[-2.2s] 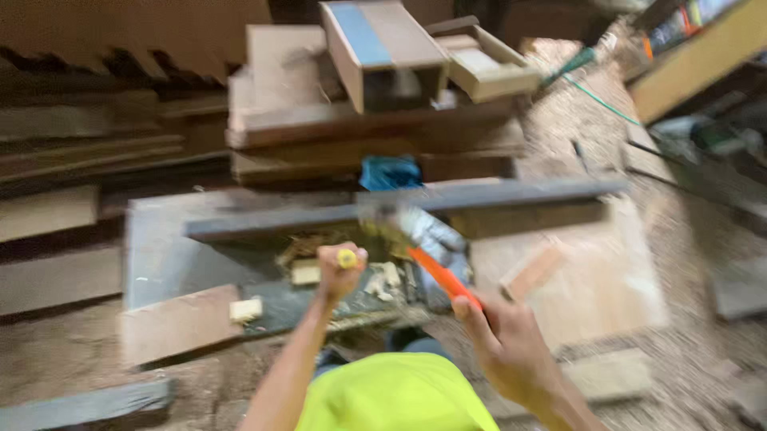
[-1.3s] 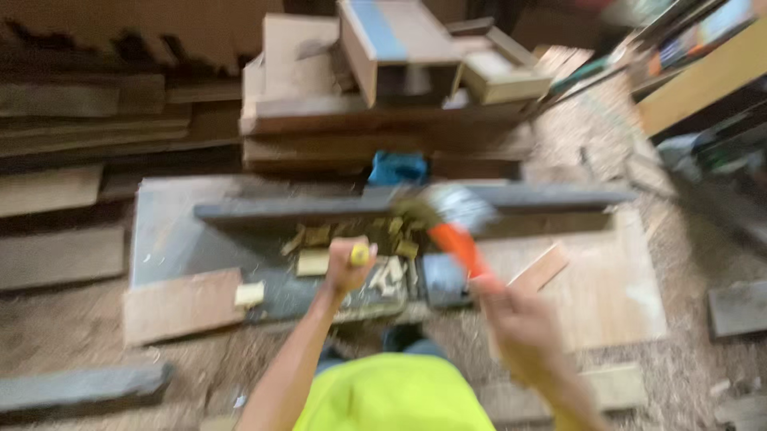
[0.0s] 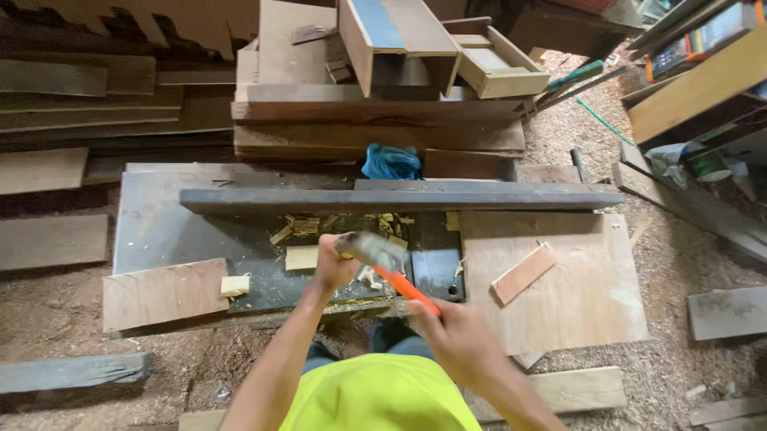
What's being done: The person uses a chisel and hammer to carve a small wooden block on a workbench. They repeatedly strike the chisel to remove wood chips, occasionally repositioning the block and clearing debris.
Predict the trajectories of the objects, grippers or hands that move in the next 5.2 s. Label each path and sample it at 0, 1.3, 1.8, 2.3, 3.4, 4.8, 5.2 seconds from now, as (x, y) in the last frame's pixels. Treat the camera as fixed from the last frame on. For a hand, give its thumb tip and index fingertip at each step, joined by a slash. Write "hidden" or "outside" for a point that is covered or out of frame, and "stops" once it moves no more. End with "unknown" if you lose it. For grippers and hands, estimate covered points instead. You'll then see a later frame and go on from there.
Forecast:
orange-handled claw hammer: (401, 285) (380, 275) (382, 273) (382, 273) (407, 257) (451, 232) (423, 284)
yellow-capped chisel: (344, 250) (272, 262) (292, 249) (312, 250) (351, 242) (350, 242) (346, 239)
left hand: (368, 248)/(368, 253) (293, 253)/(298, 266) (311, 233)/(313, 244) (327, 232)/(326, 248) (359, 233)/(358, 239) (357, 233)/(346, 248) (359, 232)/(347, 247)
right hand: (412, 310)/(421, 329) (385, 280)/(396, 311) (386, 277)/(397, 308) (389, 277)/(397, 309) (426, 283)/(433, 300) (471, 282)/(469, 307) (416, 296)/(425, 309)

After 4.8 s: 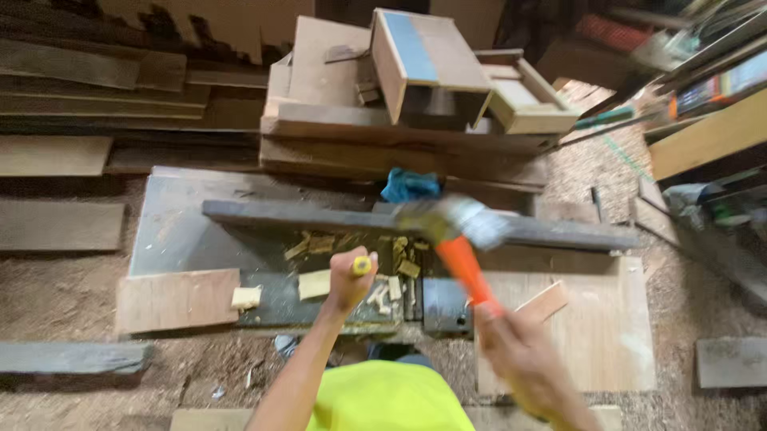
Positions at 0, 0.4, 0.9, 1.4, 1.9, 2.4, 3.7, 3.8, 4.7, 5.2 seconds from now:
orange-handled claw hammer: (465, 267) (433, 318) (424, 319) (430, 307) (430, 309) (439, 316) (583, 381) (440, 328) (599, 393) (558, 380)
left hand: (368, 258)/(356, 272) (370, 256)/(357, 270) (371, 269)/(374, 271) (376, 261)/(370, 267) (377, 265)/(373, 270) (373, 268)/(362, 276) (372, 267)/(358, 279) (373, 269)/(360, 278) (370, 267)/(354, 281) (377, 262)/(364, 275)
right hand: (483, 321)/(479, 347) (425, 330)/(433, 343) (427, 337)/(440, 349) (431, 330)/(440, 345) (438, 325)/(447, 341) (438, 331)/(443, 343) (473, 338)/(483, 365) (433, 331)/(433, 332) (484, 346)/(473, 336) (470, 330)/(475, 358)

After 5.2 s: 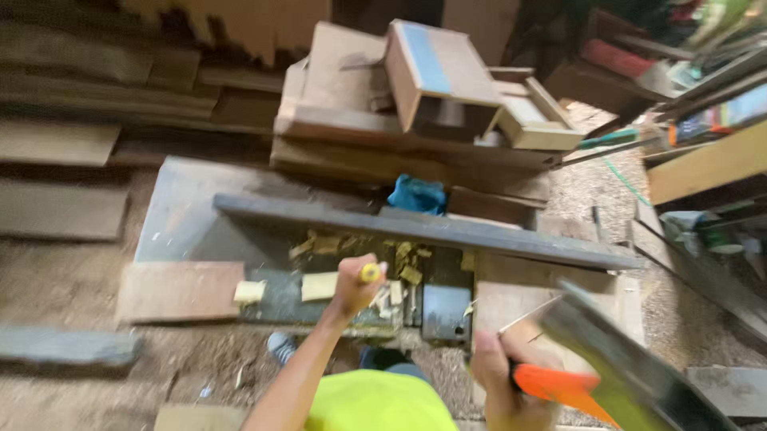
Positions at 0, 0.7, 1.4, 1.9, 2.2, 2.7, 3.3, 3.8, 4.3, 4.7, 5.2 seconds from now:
orange-handled claw hammer: (569, 385) (404, 310) (398, 317) (393, 315) (397, 315) (394, 314) (395, 311) (479, 313) (438, 305) (470, 312) (423, 286)
yellow-capped chisel: (370, 274) (344, 277) (271, 292) (301, 293) (293, 297) (331, 266) (332, 259) (354, 258) (360, 261) (361, 256) (362, 255)
small pale wooden block: (324, 286) (324, 286) (346, 290) (364, 284) (376, 268) (406, 254) stops
left hand: (388, 266)/(375, 279) (365, 268)/(352, 282) (264, 272)/(265, 289) (304, 279)/(316, 299) (310, 281)/(311, 299) (351, 252)/(346, 270) (350, 244)/(346, 263) (370, 249)/(362, 264) (375, 251)/(367, 264) (375, 250)/(368, 260) (379, 244)/(368, 258)
right hand: (482, 335)/(486, 363) (392, 336)/(401, 348) (392, 331)/(405, 350) (388, 324)/(398, 350) (389, 323)/(401, 348) (388, 325)/(402, 347) (391, 321)/(402, 345) (469, 311)/(450, 302) (436, 302)/(437, 323) (453, 310)/(437, 301) (443, 302)/(445, 330)

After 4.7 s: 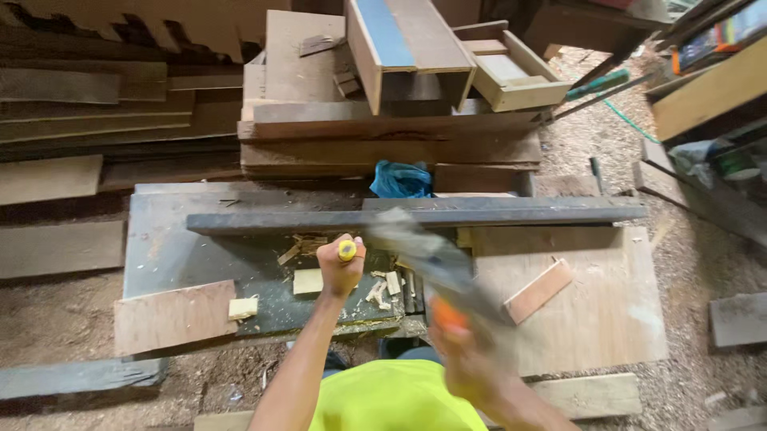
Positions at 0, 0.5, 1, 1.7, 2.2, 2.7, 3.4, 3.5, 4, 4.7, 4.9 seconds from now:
orange-handled claw hammer: (447, 306) (405, 279) (406, 269) (429, 262) (434, 285) (430, 273) (527, 324) (412, 290) (428, 283) (430, 282) (409, 291)
yellow-capped chisel: (346, 250) (347, 249) (347, 240) (342, 250) (346, 256) (354, 250) (355, 260) (365, 264) (367, 256) (355, 266) (356, 259)
left hand: (360, 243)/(355, 253) (363, 236)/(354, 251) (356, 242)/(359, 246) (360, 240)/(350, 256) (363, 250)/(355, 259) (371, 251)/(361, 264) (366, 258)/(360, 264) (366, 261)/(364, 265) (377, 256)/(372, 258) (368, 252)/(357, 266) (370, 251)/(356, 264)
right hand: (426, 308)/(414, 296) (425, 295)/(433, 321) (411, 295)/(427, 323) (469, 293)/(472, 327) (473, 321)/(468, 347) (466, 314)/(464, 321) (452, 316)/(435, 295) (430, 297)/(440, 320) (440, 312)/(441, 346) (444, 300)/(446, 342) (417, 302)/(426, 336)

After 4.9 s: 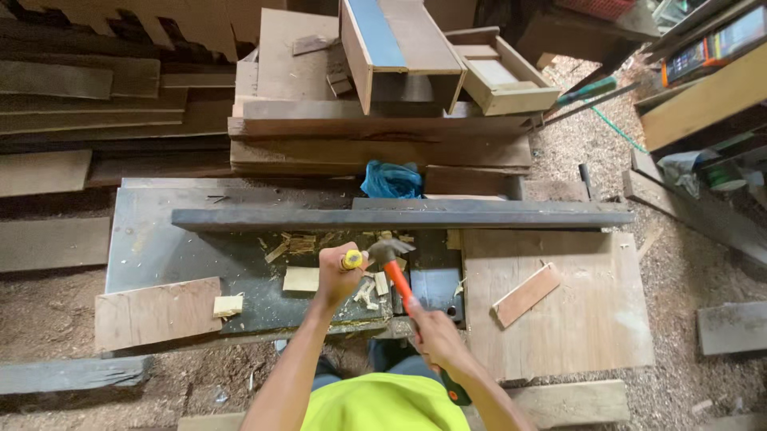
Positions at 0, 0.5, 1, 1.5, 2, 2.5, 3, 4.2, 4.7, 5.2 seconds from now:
orange-handled claw hammer: (405, 292) (382, 310) (384, 306) (383, 305) (386, 306) (386, 305) (412, 274) (456, 311) (403, 281) (398, 281)
yellow-capped chisel: (352, 260) (343, 260) (294, 252) (256, 255) (308, 267) (336, 264) (337, 254) (350, 252) (345, 256) (336, 249)
left hand: (366, 252)/(352, 265) (362, 252)/(351, 266) (306, 241)/(308, 262) (255, 238)/(262, 256) (325, 251)/(320, 267) (353, 250)/(350, 263) (355, 245)/(346, 261) (367, 246)/(356, 258) (363, 244)/(350, 259) (365, 245)/(355, 250)
right hand: (413, 304)/(421, 338) (391, 312)/(399, 348) (395, 315)/(400, 350) (394, 309)/(401, 347) (393, 308)/(401, 346) (394, 312)/(401, 348) (422, 292)/(424, 325) (438, 316)/(428, 311) (436, 283)/(437, 310) (430, 321)/(443, 353)

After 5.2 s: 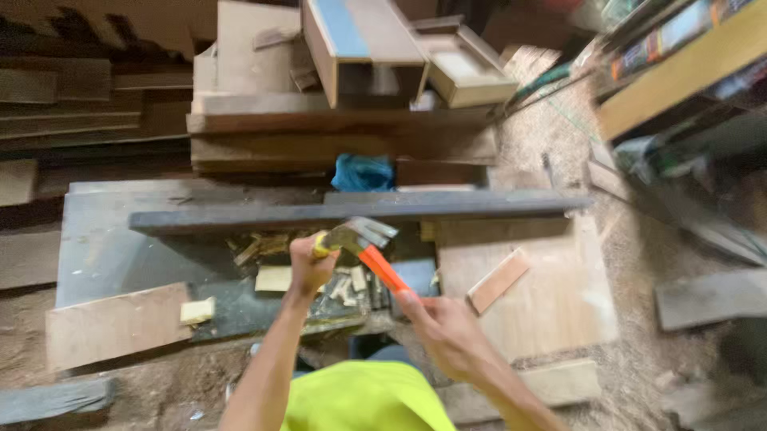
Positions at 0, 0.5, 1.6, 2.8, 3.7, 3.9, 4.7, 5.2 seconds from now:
orange-handled claw hammer: (383, 271) (427, 262) (410, 276) (393, 305) (391, 300) (392, 298) (392, 294) (441, 297)
yellow-capped chisel: (321, 245) (351, 238) (345, 247) (267, 266) (278, 259) (271, 260) (317, 262) (341, 256)
small pale wooden block: (279, 279) (279, 279) (279, 279) (334, 277) (333, 266) stops
left hand: (350, 240)/(341, 246) (350, 246)/(349, 247) (354, 246)/(343, 257) (269, 239)/(269, 259) (279, 242)/(289, 258) (274, 244)/(277, 259) (333, 243)/(330, 262) (350, 244)/(345, 258)
right hand: (417, 306)/(432, 338) (442, 285)/(457, 323) (412, 292)/(420, 328) (399, 301)/(409, 339) (395, 298)/(408, 334) (395, 298)/(407, 333) (394, 299)/(402, 330) (422, 309)/(415, 297)

